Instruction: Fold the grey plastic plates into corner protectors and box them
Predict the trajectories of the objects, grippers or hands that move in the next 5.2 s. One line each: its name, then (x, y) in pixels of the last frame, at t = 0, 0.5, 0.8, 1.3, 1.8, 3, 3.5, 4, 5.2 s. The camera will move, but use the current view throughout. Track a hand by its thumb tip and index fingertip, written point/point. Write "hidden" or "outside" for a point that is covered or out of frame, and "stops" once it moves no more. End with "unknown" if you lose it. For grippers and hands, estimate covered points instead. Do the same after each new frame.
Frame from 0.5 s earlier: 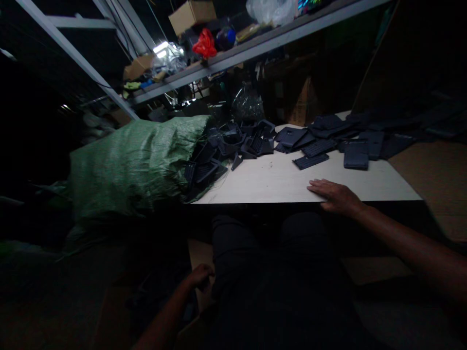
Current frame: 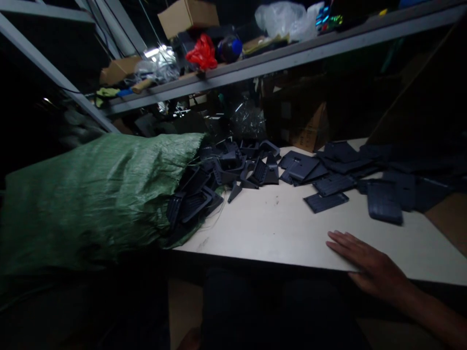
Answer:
grey U-shaped plastic bracket: (266, 173) (266, 173) (266, 173) (266, 173) (263, 174) (239, 230) hidden hidden (227, 244)
grey plastic plate with keyhole: (299, 164) (299, 164) (299, 164) (299, 164) (299, 164) (299, 164) (295, 173) (290, 178) (241, 247)
left hand: (217, 334)/(215, 329) (197, 264)/(203, 265) (213, 230)/(219, 234) (191, 224)/(198, 228) (199, 237)/(204, 239) (241, 238)/(239, 235) unknown
right hand: (355, 266)/(329, 244) (283, 218)/(275, 214) (275, 216)/(272, 214) (272, 214)/(271, 213) (264, 180)/(266, 175) (278, 203)/(278, 189) (292, 186)/(297, 174) (292, 174)/(295, 172) (235, 266)/(230, 235)

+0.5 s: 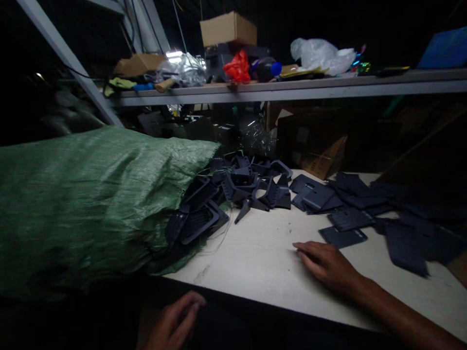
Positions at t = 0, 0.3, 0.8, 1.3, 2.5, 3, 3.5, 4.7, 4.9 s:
grey U-shaped plastic bracket: (278, 195) (278, 195) (278, 195) (275, 196) (251, 262) hidden hidden (237, 281) (236, 281)
grey plastic plate with keyhole: (313, 192) (313, 192) (313, 192) (313, 192) (313, 192) (309, 201) (307, 206) (258, 289) (253, 289)
left hand: (199, 308)/(203, 308) (222, 261)/(228, 266) (197, 252)/(204, 256) (203, 268)/(207, 270) (259, 278)/(254, 271) unknown
right hand: (305, 255)/(294, 248) (293, 250)/(288, 246) (290, 247)/(287, 245) (280, 204)/(281, 198) (306, 239)/(303, 221) (309, 216)/(314, 202) (317, 205)/(316, 201) (261, 326)/(254, 277) (256, 325)/(248, 279)

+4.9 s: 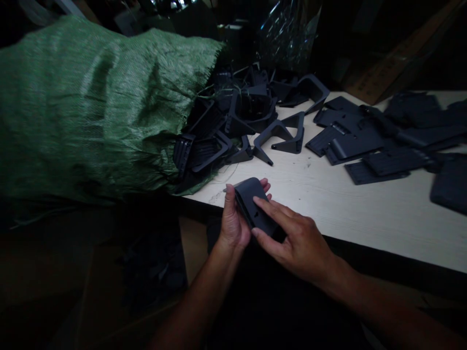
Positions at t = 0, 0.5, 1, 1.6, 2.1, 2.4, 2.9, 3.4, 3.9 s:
grey U-shaped plastic bracket: (243, 202) (239, 195) (249, 212) (248, 235) (241, 227) (237, 217) (254, 196) (239, 224) (235, 222)
grey plastic plate with keyhole: (259, 209) (255, 215) (261, 232) (260, 244) (261, 230) (255, 211) (253, 224) (250, 241) (249, 237)
left hand: (227, 182)/(258, 181) (231, 188)/(263, 183) (242, 181)/(246, 190) (263, 235)/(243, 237) (235, 209)/(233, 220) (232, 202)/(226, 219) (219, 211)/(239, 211) (231, 200)/(237, 201) (224, 200)/(232, 200)
right hand: (259, 232)/(254, 199) (262, 213)/(262, 190) (253, 221)/(251, 214) (252, 240)/(257, 234) (254, 209)/(267, 222) (268, 172)/(270, 180) (260, 216)/(257, 220) (249, 231)/(250, 237) (227, 242)/(241, 230)

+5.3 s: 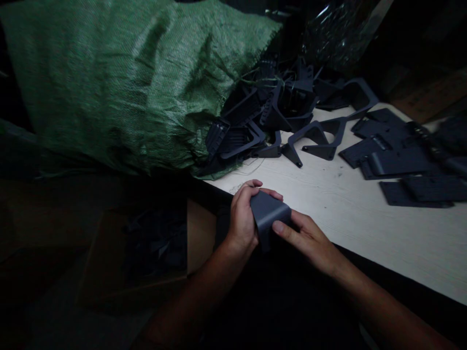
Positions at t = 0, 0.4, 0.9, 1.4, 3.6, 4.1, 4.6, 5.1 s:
grey U-shaped plastic bracket: (267, 212) (258, 211) (284, 228) (266, 209) hidden hidden hidden hidden
grey plastic plate with keyhole: (270, 231) (266, 233) (280, 251) (275, 198) hidden hidden hidden hidden
grey U-shaped plastic bracket: (304, 137) (304, 137) (304, 137) (304, 137) (304, 137) (304, 137) (290, 150) (289, 152)
left hand: (257, 188)/(256, 184) (250, 188)/(249, 183) (263, 197)/(265, 208) (248, 198)/(248, 205) (196, 253)/(200, 258) (194, 229)/(201, 227) (235, 194)/(241, 195) (271, 148)/(265, 150)
right hand: (273, 224)/(264, 217) (276, 221)/(266, 216) (283, 207)/(280, 210) (291, 201)/(277, 204) (300, 188)/(298, 183) (299, 166)/(302, 153) (294, 175)/(286, 169) (305, 172)/(296, 166)

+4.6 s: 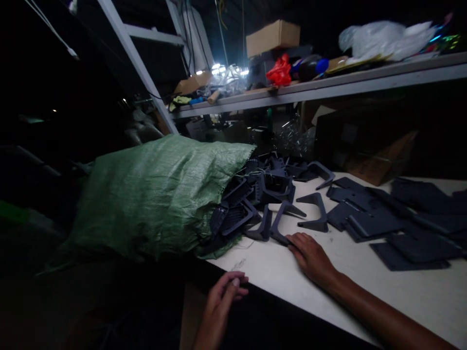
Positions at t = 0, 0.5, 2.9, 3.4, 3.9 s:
grey U-shaped plastic bracket: (317, 173) (317, 173) (316, 173) (333, 174) (361, 175)
left hand: (238, 277)/(246, 276) (262, 230)/(260, 228) unknown
right hand: (292, 245)/(284, 240) (299, 242)/(290, 237) (319, 173)/(322, 169) unknown

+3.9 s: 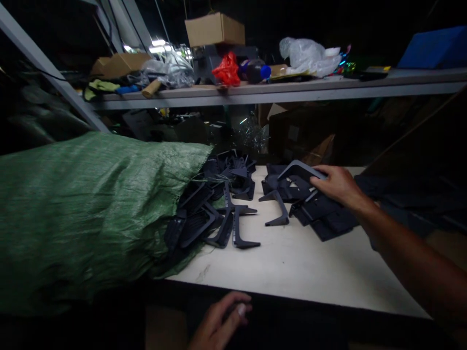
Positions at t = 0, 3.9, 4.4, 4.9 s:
grey U-shaped plastic bracket: (301, 172) hidden hidden outside
grey plastic plate with keyhole: hidden outside (394, 192) (377, 193)
right hand: (315, 176)/(310, 169) outside (403, 188)/(403, 184) (386, 189)/(386, 186)

